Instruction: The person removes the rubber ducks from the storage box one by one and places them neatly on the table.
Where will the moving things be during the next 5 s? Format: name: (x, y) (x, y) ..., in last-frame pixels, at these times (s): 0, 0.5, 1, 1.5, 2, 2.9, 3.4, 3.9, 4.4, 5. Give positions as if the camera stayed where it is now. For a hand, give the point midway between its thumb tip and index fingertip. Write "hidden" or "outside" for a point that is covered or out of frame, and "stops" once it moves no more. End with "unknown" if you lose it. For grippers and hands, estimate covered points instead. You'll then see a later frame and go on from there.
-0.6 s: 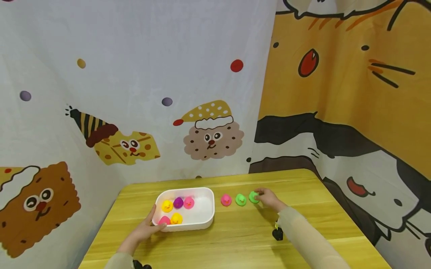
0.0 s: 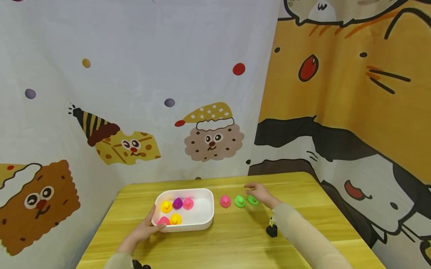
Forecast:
right hand: (246, 190) (229, 188) (214, 189) (202, 192) (196, 194) (190, 197) (189, 199) (187, 201) stops

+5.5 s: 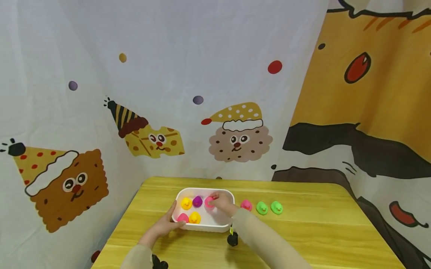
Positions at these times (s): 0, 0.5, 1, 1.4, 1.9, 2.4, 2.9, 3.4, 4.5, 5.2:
pink rubber duck: (209, 202) (211, 198) (211, 198) (212, 196) (219, 194) (225, 189) (237, 189) (247, 188) (264, 189) (276, 191)
right hand: (209, 202) (210, 198) (210, 197) (212, 196) (218, 193) (226, 189) (237, 187) (247, 187) (265, 188) (278, 189)

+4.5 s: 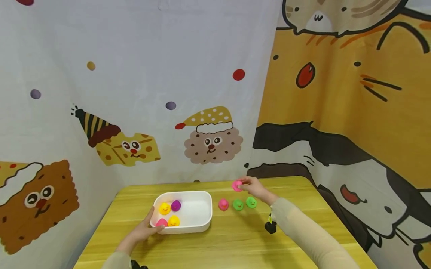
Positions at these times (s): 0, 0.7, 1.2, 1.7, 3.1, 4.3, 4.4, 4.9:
pink rubber duck: (238, 185) (248, 186) (255, 186) (261, 190) (264, 200) stops
right hand: (239, 184) (250, 184) (258, 185) (263, 189) (267, 199) (263, 188) (259, 187) (226, 191)

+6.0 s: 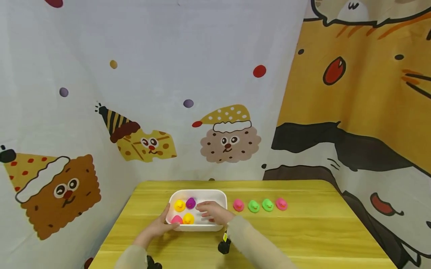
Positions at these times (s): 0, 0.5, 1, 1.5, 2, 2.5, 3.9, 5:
yellow rubber duck: (189, 219) (189, 219) (189, 219) (189, 219) (189, 220) (190, 219) (194, 209) (202, 205)
right hand: (197, 209) (193, 214) (188, 215) (187, 218) (186, 221) (188, 219) (193, 210) (201, 206)

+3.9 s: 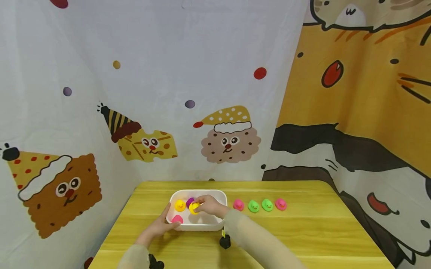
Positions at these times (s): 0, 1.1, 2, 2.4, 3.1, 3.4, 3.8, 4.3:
yellow rubber duck: (195, 208) (202, 204) (215, 203) (221, 203) (233, 205) (237, 208) (240, 212) (242, 216)
right hand: (193, 209) (202, 205) (214, 204) (221, 203) (234, 206) (237, 209) (241, 212) (243, 217)

